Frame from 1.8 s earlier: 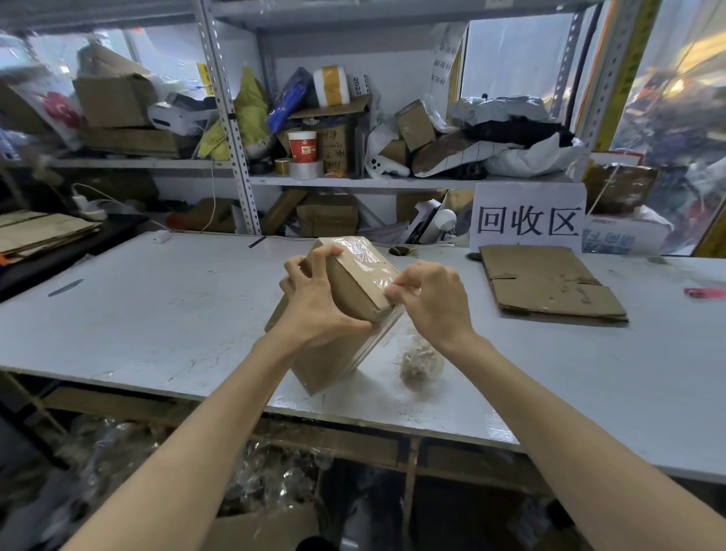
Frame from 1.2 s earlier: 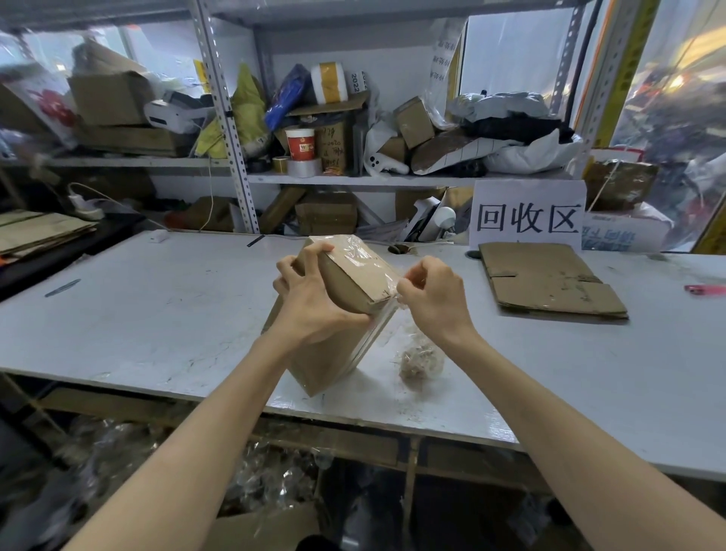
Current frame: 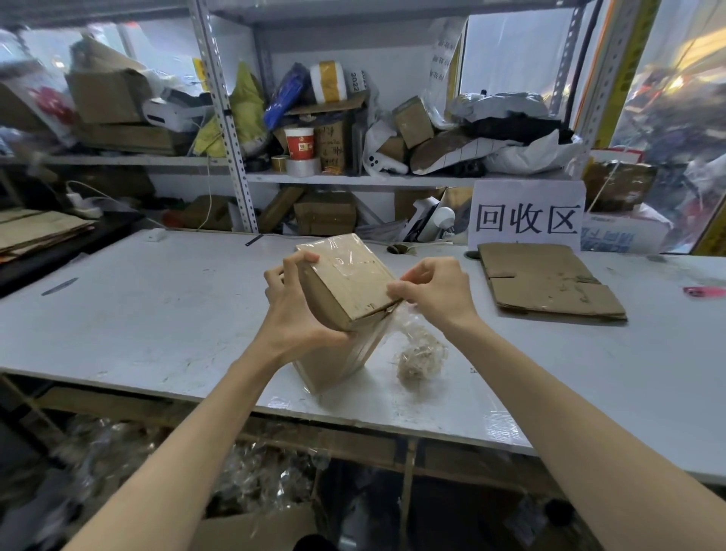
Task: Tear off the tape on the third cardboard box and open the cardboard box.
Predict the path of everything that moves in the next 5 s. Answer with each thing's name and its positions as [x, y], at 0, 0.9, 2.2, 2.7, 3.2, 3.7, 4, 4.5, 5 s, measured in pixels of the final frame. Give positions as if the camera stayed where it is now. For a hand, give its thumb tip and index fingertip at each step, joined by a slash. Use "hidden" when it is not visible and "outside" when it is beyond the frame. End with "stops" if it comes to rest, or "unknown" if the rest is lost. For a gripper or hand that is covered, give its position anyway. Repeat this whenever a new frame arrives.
small brown cardboard box: [340, 312] [341, 333] [328, 317] [328, 318] [330, 309] [331, 301] [326, 298] [335, 296] [339, 297]
clear packing tape: [402, 309] [391, 283] [361, 298] [356, 295] [354, 317] [351, 296] [358, 346] [362, 334] [379, 341]
left hand: [354, 332]/[319, 258] [353, 285]/[311, 248] [333, 308]/[285, 262] [333, 309]/[277, 263] [326, 299]/[292, 277] [332, 310]/[291, 280] [324, 304]/[302, 288] [340, 307]/[311, 293] [351, 308]/[304, 291]
right hand: [382, 283]/[399, 284] [419, 273]/[417, 276] [376, 285]/[374, 305] [352, 298]/[358, 279] [359, 323]/[368, 297] [351, 305]/[359, 296] [380, 333]/[360, 335] [361, 352]/[361, 325] [378, 336]/[369, 306]

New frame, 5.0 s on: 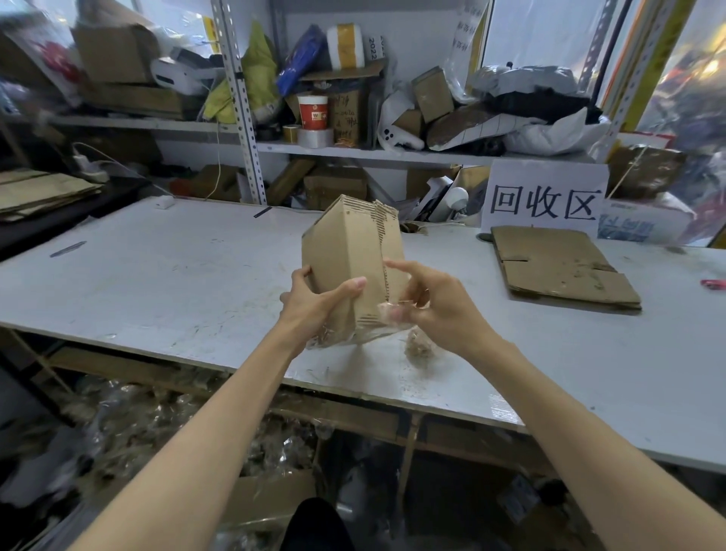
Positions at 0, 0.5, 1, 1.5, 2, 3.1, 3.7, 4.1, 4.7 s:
small brown cardboard box: [352, 269] [352, 271] [350, 271] [338, 277] [347, 270] [358, 274] [372, 272] stops
clear packing tape: [391, 315] [400, 306] [407, 309] [403, 290] [386, 306] [392, 300] [408, 310] stops
left hand: [365, 280]/[315, 262] [375, 280]/[313, 264] [384, 274]/[308, 267] [369, 256]/[301, 269] [389, 265]/[311, 264] [361, 288]/[327, 264] [383, 299]/[347, 263] [380, 295]/[346, 263] [371, 288]/[345, 266]
right hand: [391, 310]/[383, 279] [383, 318]/[390, 299] [378, 319]/[392, 306] [407, 311]/[414, 309] [392, 311]/[399, 302] [406, 294]/[403, 282] [423, 286]/[427, 287] [417, 291]/[425, 284] [431, 297]/[420, 299]

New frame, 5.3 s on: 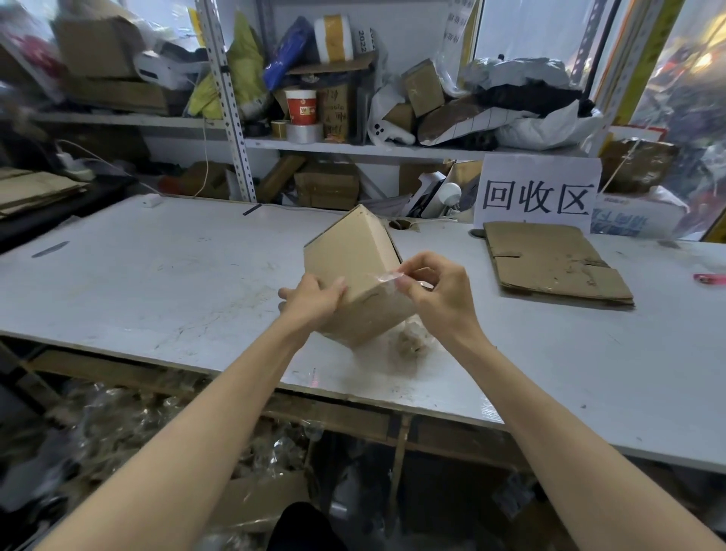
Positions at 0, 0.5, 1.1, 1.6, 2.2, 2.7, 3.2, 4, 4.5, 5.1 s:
small brown cardboard box: [358, 276] [337, 278] [333, 274] [320, 289] [333, 289] [336, 294] [339, 293] [348, 297] [345, 286] [343, 281]
clear packing tape: [387, 283] [385, 307] [375, 316] [372, 309] [374, 305] [377, 314] [384, 311] [391, 328] [377, 308] [380, 300]
left hand: [339, 271]/[318, 282] [339, 262]/[319, 281] [356, 261]/[310, 260] [328, 265]/[293, 277] [351, 298]/[314, 249] [342, 307]/[314, 261] [360, 279]/[319, 262] [367, 278]/[321, 263] [363, 266]/[319, 244] [334, 241]/[316, 241]
right hand: [396, 278]/[397, 277] [394, 296]/[408, 308] [377, 304]/[383, 292] [387, 306]/[384, 288] [372, 292]/[396, 273] [388, 313]/[379, 283] [380, 285]/[382, 284] [400, 309]/[406, 309] [375, 305]/[390, 286] [399, 306]/[405, 302]

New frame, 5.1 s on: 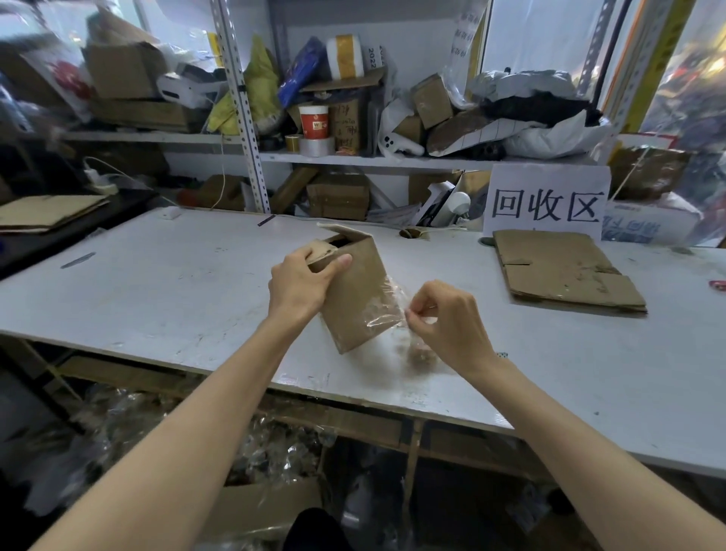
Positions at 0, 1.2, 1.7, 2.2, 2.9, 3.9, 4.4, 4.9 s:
small brown cardboard box: [356, 289] [351, 272] [354, 275] [345, 300] [340, 280] stops
clear packing tape: [391, 307] [400, 316] [412, 288] [420, 271] [412, 272] [396, 280] [396, 277] [386, 285]
left hand: [348, 250]/[330, 251] [331, 223]/[315, 249] [338, 225]/[324, 246] [383, 305]/[345, 200] [368, 290]/[323, 213] [395, 316]/[363, 223] [379, 300]/[344, 219] [380, 298]/[340, 221]
right hand: [410, 313]/[416, 308] [423, 311]/[415, 315] [393, 294]/[407, 268] [399, 262]/[414, 255] [420, 265]/[426, 225] [384, 262]/[392, 277] [381, 279]/[380, 265] [377, 281]/[386, 268]

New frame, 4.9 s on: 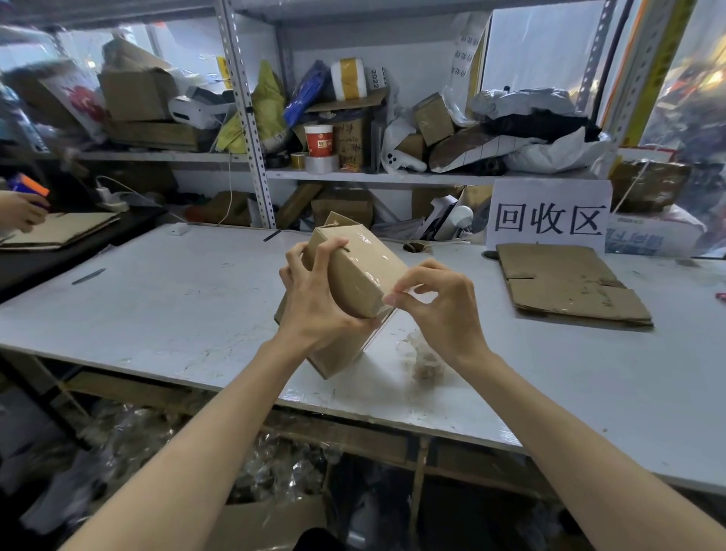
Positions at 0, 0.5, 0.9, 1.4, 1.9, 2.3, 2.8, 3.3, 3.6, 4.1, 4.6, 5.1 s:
small brown cardboard box: [344, 298] [347, 294] [350, 297] [355, 303] [361, 308] [357, 316] [357, 314] [340, 297] [352, 307] [353, 304] [353, 297] [337, 291]
clear packing tape: [391, 302] [394, 298] [397, 302] [424, 299] [421, 315] [420, 323] [422, 324] [415, 319] [428, 316] [410, 313] [412, 314] [408, 323]
left hand: [385, 316]/[345, 240] [396, 320]/[361, 241] [386, 310]/[351, 232] [376, 311]/[337, 243] [382, 313]/[332, 255] [370, 311]/[319, 260] [372, 321]/[324, 261] [348, 268]/[289, 250] [373, 287]/[301, 234] [372, 279]/[294, 236] [366, 268]/[294, 250] [358, 287]/[281, 259]
right hand: [383, 298]/[392, 286] [383, 286]/[387, 286] [412, 311]/[407, 313] [420, 276]/[442, 255] [421, 290]/[424, 290] [425, 299]/[428, 298] [410, 281]/[409, 274] [435, 304]/[431, 306] [428, 286]/[449, 280] [401, 311]/[392, 289] [401, 314]/[418, 313] [407, 318]/[405, 320]

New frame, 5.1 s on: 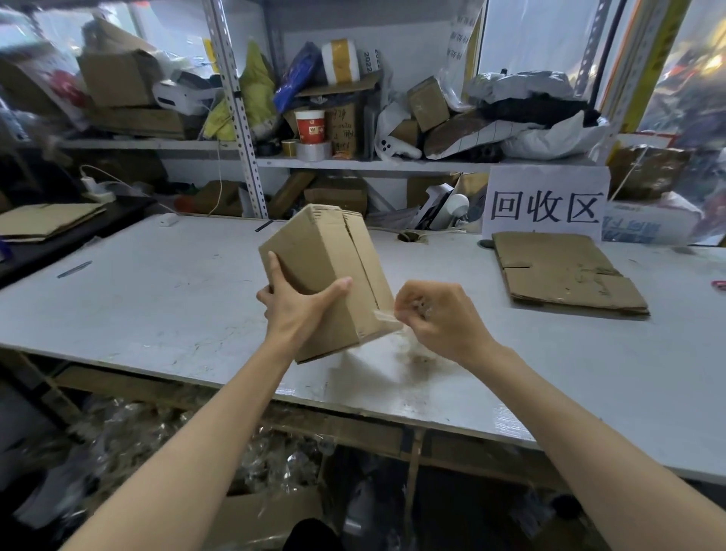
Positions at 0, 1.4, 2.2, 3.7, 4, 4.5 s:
small brown cardboard box: [328, 282] [344, 282] [350, 281] [330, 296] [339, 295] [343, 301]
clear packing tape: [402, 315] [409, 332] [420, 335] [404, 337] [415, 314] [412, 326]
left hand: [349, 278]/[269, 249] [381, 277]/[293, 266] [388, 287]/[301, 262] [340, 267]/[304, 290] [340, 275]/[313, 287] [344, 279]/[307, 287]
right hand: [400, 310]/[398, 312] [381, 324]/[387, 308] [391, 327]/[404, 324] [404, 328]/[417, 328] [406, 319]/[403, 298] [405, 316]/[417, 297]

